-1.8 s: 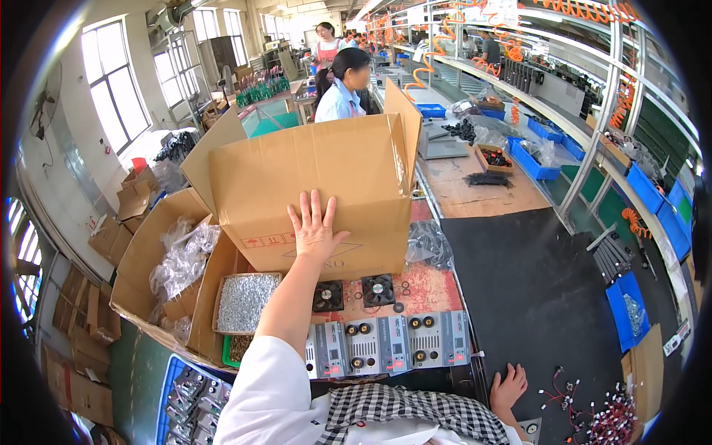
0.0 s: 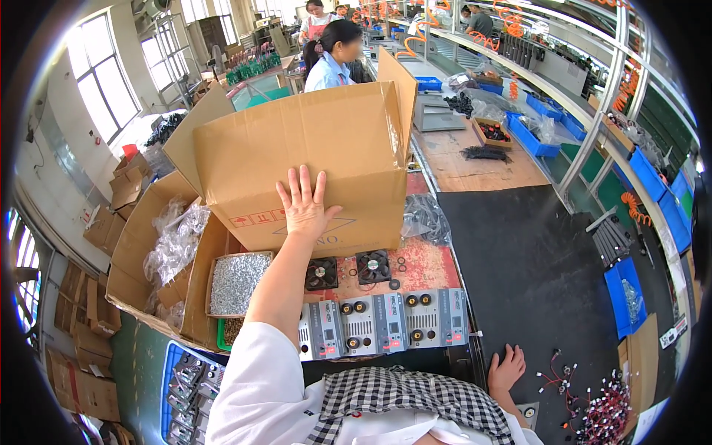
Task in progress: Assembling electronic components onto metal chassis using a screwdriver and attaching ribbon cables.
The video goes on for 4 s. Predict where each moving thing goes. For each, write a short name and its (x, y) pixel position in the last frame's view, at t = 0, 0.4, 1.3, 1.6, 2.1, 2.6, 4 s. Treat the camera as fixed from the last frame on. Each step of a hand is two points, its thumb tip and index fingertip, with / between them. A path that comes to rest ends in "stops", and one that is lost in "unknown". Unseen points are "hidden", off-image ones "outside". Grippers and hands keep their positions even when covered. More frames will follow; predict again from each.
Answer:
grey welder front panel: (527, 415) (527, 415) (527, 415) (527, 415) hidden hidden (512, 408)
right hand: (498, 357)/(510, 347) (496, 361)/(510, 351) (497, 348)/(510, 337) (502, 357)/(515, 346) (517, 349)/(529, 342) unknown

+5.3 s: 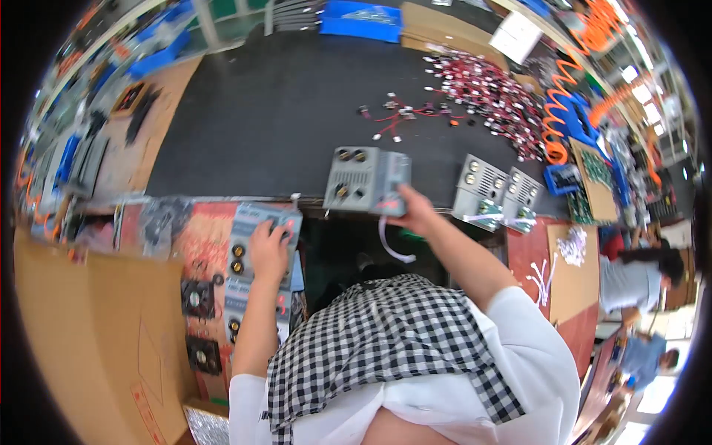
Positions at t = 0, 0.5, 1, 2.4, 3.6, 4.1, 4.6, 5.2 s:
grey welder front panel: (367, 180) (349, 173) (346, 162) (347, 171) stops
grey welder front panel: (481, 191) (481, 191) (474, 177) (401, 165) (397, 166) (407, 173) stops
grey welder front panel: (521, 200) (521, 200) (521, 200) (514, 181) (473, 168) (486, 170) stops
black knob with orange cap: (454, 122) (454, 122) (454, 122) (454, 122) (454, 122) (454, 122) (429, 125) (452, 168)
black knob with orange cap: (471, 122) (471, 122) (471, 122) (471, 122) (471, 122) (471, 122) (461, 155) (446, 198)
left hand: (285, 241)/(282, 230) (285, 226)/(279, 210) (321, 190)/(316, 187) (375, 198)/(379, 192) (385, 198)/(379, 193) (365, 216)/(360, 215) (342, 257)/(340, 262) (395, 206)/(418, 222)
right hand: (402, 184)/(394, 187) (370, 202)/(379, 182) (465, 215)/(461, 201) (496, 221)/(497, 203) (445, 201)/(456, 202) (444, 193)/(446, 180) (419, 136)/(422, 127) (412, 237)/(414, 223)

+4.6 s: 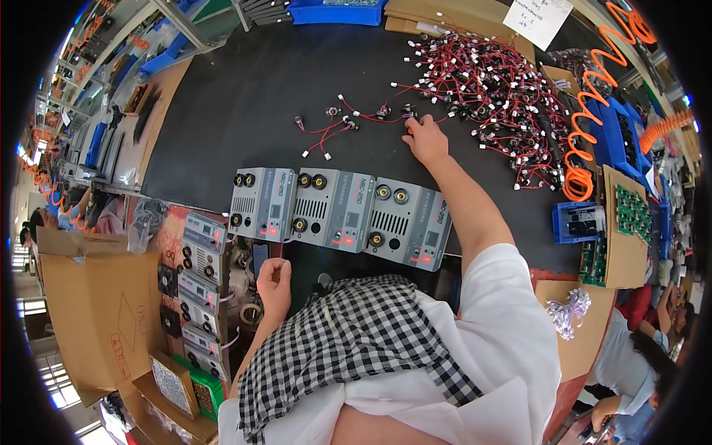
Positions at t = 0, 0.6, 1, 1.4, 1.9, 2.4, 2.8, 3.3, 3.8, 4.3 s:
grey welder front panel: (408, 224) (408, 224) (408, 224) (400, 206) (404, 208) (405, 212) (408, 211) (415, 205) (434, 211) (434, 211)
black knob with orange cap: (409, 131) (422, 185) (431, 230) (427, 231) (422, 234) (421, 237) stops
black knob with orange cap: (428, 158) (405, 215) (390, 252) (398, 248) (397, 247) (396, 250) (396, 249) (400, 240) (388, 227) (374, 211)
left hand: (288, 265)/(287, 268) (348, 222)/(371, 243) (391, 228)/(403, 242) (391, 225)/(408, 235) (392, 228)/(408, 235) (393, 231)/(410, 239) (394, 232)/(410, 238) (398, 222)/(413, 230) (369, 229)/(389, 243) (345, 213)/(364, 219)
right hand: (406, 140)/(411, 130) (358, 258)/(363, 244) (432, 237)/(436, 230) (425, 235)/(435, 228) (422, 239)/(430, 235) (424, 243)/(432, 239) (423, 242)/(430, 238) (428, 235)/(432, 228) (380, 259)/(379, 244) (373, 220)/(372, 208)

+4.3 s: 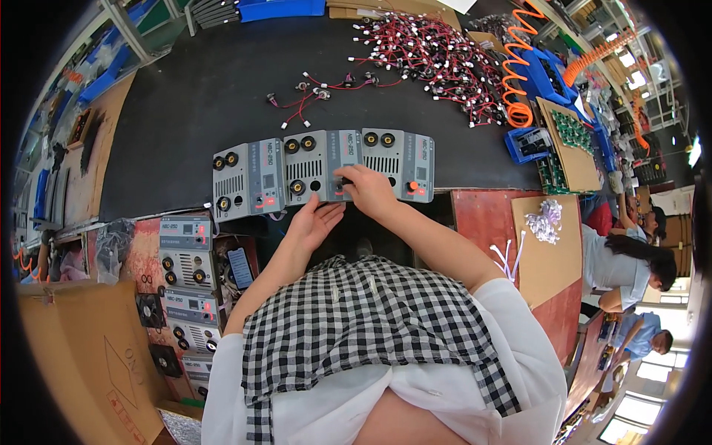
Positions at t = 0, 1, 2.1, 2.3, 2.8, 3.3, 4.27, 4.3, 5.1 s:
grey welder front panel: (323, 167) (327, 172) (329, 170) (316, 167) (349, 172) stops
black knob with orange cap: (345, 180) (356, 183) hidden hidden hidden (374, 178) stops
left hand: (312, 193)/(332, 197) (321, 197)/(341, 202) (321, 195)/(340, 199) (308, 191)/(326, 193) (322, 217)/(331, 218) (244, 345)/(246, 347) (265, 361)/(264, 364) (266, 361)/(265, 364) (318, 370)/(319, 370)
right hand: (346, 189)/(342, 178) (355, 186)/(352, 175) (349, 192)/(351, 186) (334, 185)/(336, 180) (380, 196)/(375, 177) (316, 254)/(307, 248) (327, 251)/(323, 244) (331, 249)/(328, 242) (354, 227)/(353, 222)

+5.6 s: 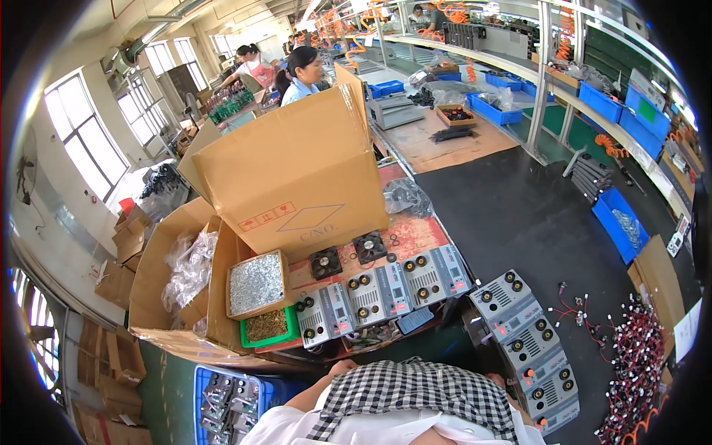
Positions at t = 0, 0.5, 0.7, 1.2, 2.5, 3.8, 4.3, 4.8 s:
left hand: (359, 368)/(355, 368) (349, 372)/(349, 371) (353, 373)/(352, 370) (348, 375)/(347, 373) (351, 372)/(349, 370) (355, 372)/(350, 373) (353, 388)/(354, 388) (350, 358)/(348, 359)
right hand: (479, 382)/(482, 380) (480, 382)/(484, 380) (478, 380)/(481, 378) (481, 384)/(485, 382) (479, 385)/(481, 383) (474, 398)/(475, 397) (472, 412)/(474, 412) (439, 420)/(440, 421)

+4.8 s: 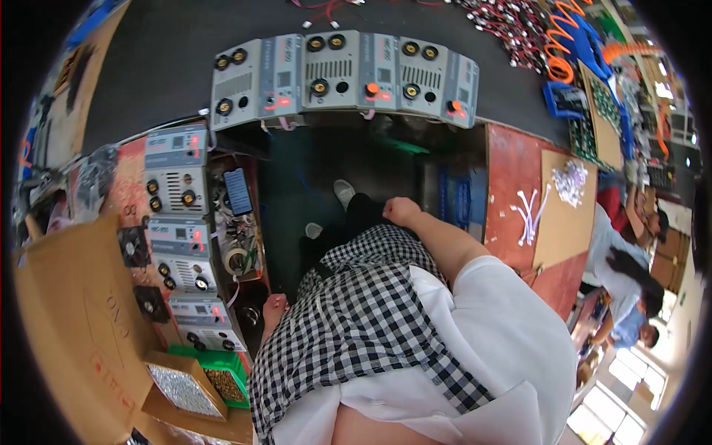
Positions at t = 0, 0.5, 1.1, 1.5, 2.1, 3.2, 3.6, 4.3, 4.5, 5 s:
grey welder front panel: (349, 71) (349, 71) (349, 71) (349, 71) (387, 59) (427, 76) (423, 79) (434, 108) stops
left hand: (284, 295)/(285, 295) (256, 251)/(257, 253) (285, 193)/(281, 190) (314, 125)/(320, 119) (381, 112)/(398, 111) (412, 127)/(420, 110) (410, 131)/(419, 113) (407, 165)/(403, 154) (376, 173)/(399, 186) (325, 185)/(341, 197)
right hand: (386, 215)/(386, 212) (375, 219)/(375, 217) (386, 180)/(385, 182) (381, 136)/(386, 133) (402, 123)/(406, 122) (391, 137)/(397, 128) (399, 155)/(405, 144) (383, 189)/(389, 175) (389, 222)/(385, 200) (340, 221)/(338, 212)

